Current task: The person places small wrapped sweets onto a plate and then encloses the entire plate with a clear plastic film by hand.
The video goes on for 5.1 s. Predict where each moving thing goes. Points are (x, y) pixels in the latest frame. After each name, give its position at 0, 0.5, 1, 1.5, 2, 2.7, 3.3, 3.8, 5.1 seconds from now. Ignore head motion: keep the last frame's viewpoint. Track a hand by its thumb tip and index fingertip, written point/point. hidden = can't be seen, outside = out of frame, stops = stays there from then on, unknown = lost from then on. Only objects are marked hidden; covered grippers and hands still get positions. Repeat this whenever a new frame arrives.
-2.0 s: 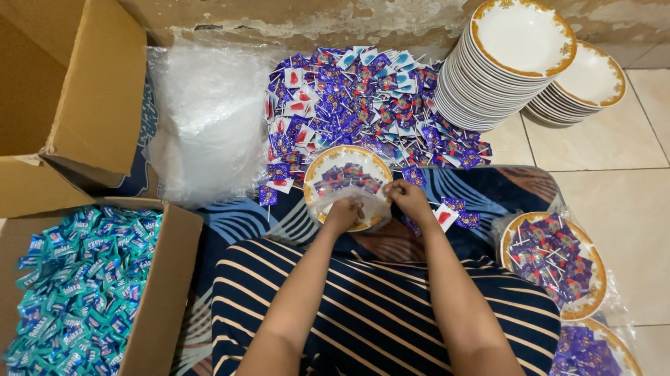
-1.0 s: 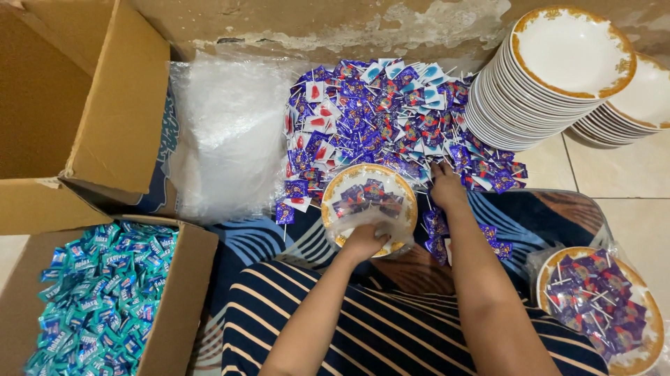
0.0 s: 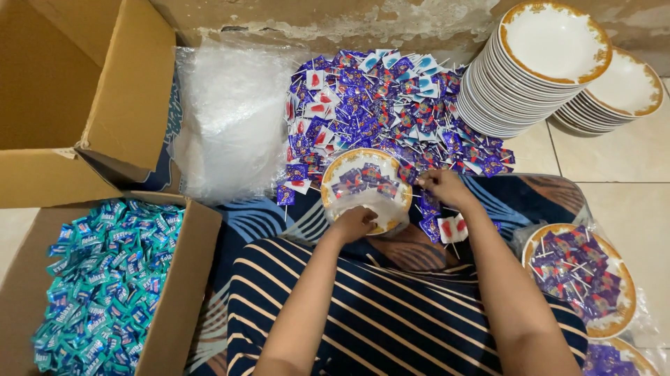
gold-rimmed white plate with sweets: (366, 191) (362, 189) (362, 190) (365, 192) (361, 200) (351, 210) (351, 210) (351, 210) (368, 198)
clear plastic bag: (366, 198) (362, 195) (364, 194) (369, 196) (365, 206) (359, 208) (357, 218) (357, 218) (370, 199)
purple wrapped lollipop: (410, 175) (366, 220) hidden hidden hidden hidden hidden hidden hidden
left hand: (374, 226)/(375, 219) (341, 219)/(328, 202) (332, 204)/(331, 203) (338, 210)/(336, 207) (332, 196)/(330, 192) (317, 189)/(314, 186) (320, 189)/(318, 184) (321, 191)/(317, 182) (361, 223)/(363, 221)
right hand: (417, 184)/(417, 183) (385, 232)/(380, 230) (363, 211)/(363, 207) (357, 208)/(363, 203) (344, 176)/(343, 179) (355, 154)/(346, 157) (393, 108)/(372, 106) (426, 132)/(401, 128) (389, 206)/(385, 212)

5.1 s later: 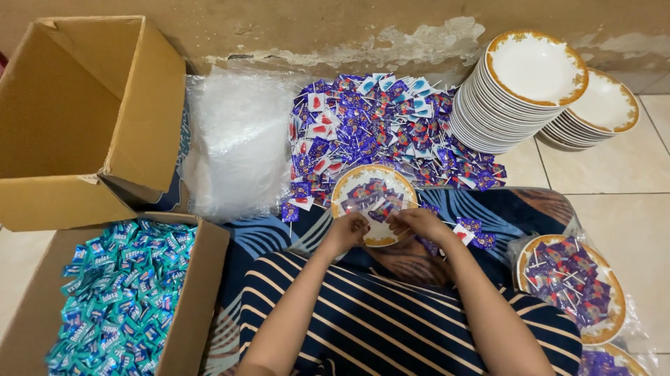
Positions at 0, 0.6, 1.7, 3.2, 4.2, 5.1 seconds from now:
purple wrapped lollipop: (381, 213) (376, 230) hidden hidden hidden hidden
left hand: (366, 229)/(368, 227) (373, 239)/(372, 228) (383, 247)/(370, 228) (372, 252)/(369, 223) (374, 247)/(374, 227) (384, 265)/(381, 237)
right hand: (393, 212)/(389, 218) (378, 235)/(379, 236) (415, 182)/(417, 165) (384, 229)/(384, 212) (383, 237)/(376, 231) (415, 181)/(417, 160)

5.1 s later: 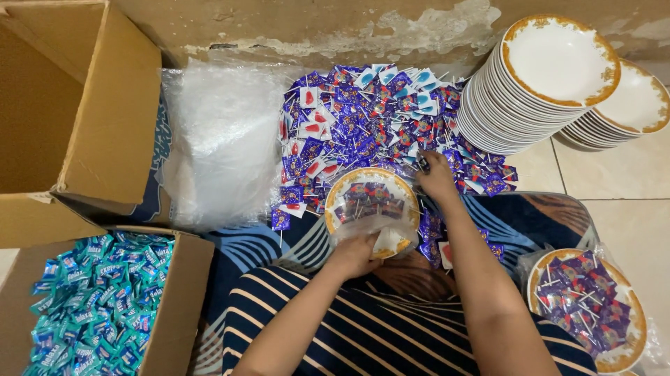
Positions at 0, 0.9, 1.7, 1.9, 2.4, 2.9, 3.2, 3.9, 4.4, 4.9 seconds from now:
gold-rimmed white plate with sweets: (372, 213) (369, 242) stops
clear plastic bag: (372, 221) (361, 246) (361, 246) (361, 246) (384, 245) (376, 246) (369, 233) (365, 230) (367, 236) (367, 238)
purple and white wrapped blue lollipop: hidden hidden hidden hidden (446, 191) (386, 234) (373, 228) hidden hidden hidden
left hand: (382, 263)/(379, 234) (393, 168)/(398, 108) (390, 197)/(401, 181) (379, 195)/(392, 177) (357, 221)/(363, 211) (371, 245)/(375, 252) (358, 239)/(361, 242) (361, 225)/(365, 222) (373, 233)/(378, 222) (390, 254)/(384, 229)
right hand: (416, 174)/(419, 152) (409, 174)/(405, 113) (421, 210)/(412, 188) (422, 203)/(416, 186) (446, 187)/(453, 184) (398, 232)/(394, 226) (399, 231)/(395, 219) (394, 234)/(391, 224) (393, 235)/(391, 227) (407, 229)/(405, 207)

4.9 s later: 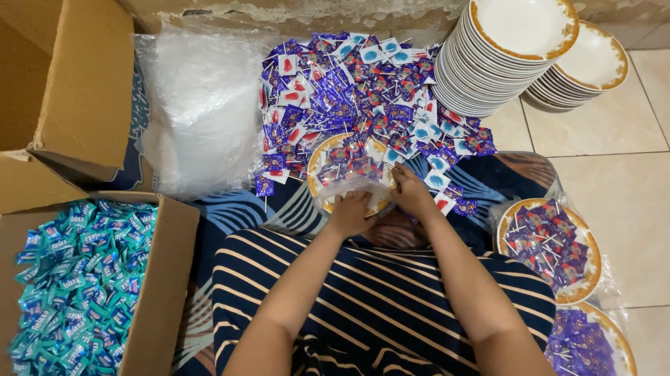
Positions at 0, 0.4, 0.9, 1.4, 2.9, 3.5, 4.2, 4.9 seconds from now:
purple wrapped lollipop: hidden (404, 169) (378, 193) (361, 194) hidden hidden hidden hidden
purple wrapped lollipop: hidden hidden hidden (426, 167) (372, 205) (367, 201) hidden hidden
left hand: (377, 217)/(371, 194) (373, 214)/(369, 197) (361, 206)/(366, 212) (350, 202)/(347, 187) (358, 205)/(361, 205) (361, 208)/(362, 200) (370, 224)/(368, 192) (363, 207)/(365, 199)
right hand: (393, 192)/(391, 173) (400, 176)/(400, 161) (388, 189)/(386, 180) (420, 168)/(416, 163) (389, 200)/(384, 197) (393, 195)/(389, 196) (420, 190)/(430, 170) (424, 182)/(429, 166)

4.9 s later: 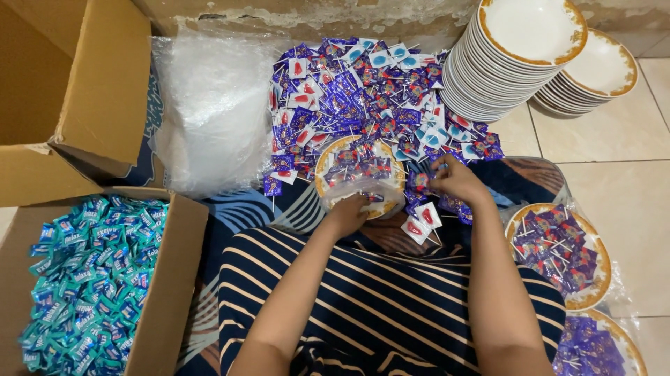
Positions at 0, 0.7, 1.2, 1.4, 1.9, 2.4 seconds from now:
purple wrapped lollipop: (420, 181) (367, 206) hidden hidden hidden hidden
left hand: (367, 213)/(369, 204) (354, 209)/(354, 214) (353, 203)/(353, 203) (358, 212)/(363, 202) (365, 209)/(365, 203) (363, 216)/(369, 200)
right hand: (428, 188)/(434, 173) (400, 202)/(398, 191) (406, 191)/(406, 183) (415, 187)/(415, 179) (409, 191)/(411, 169) (417, 166)/(421, 160)

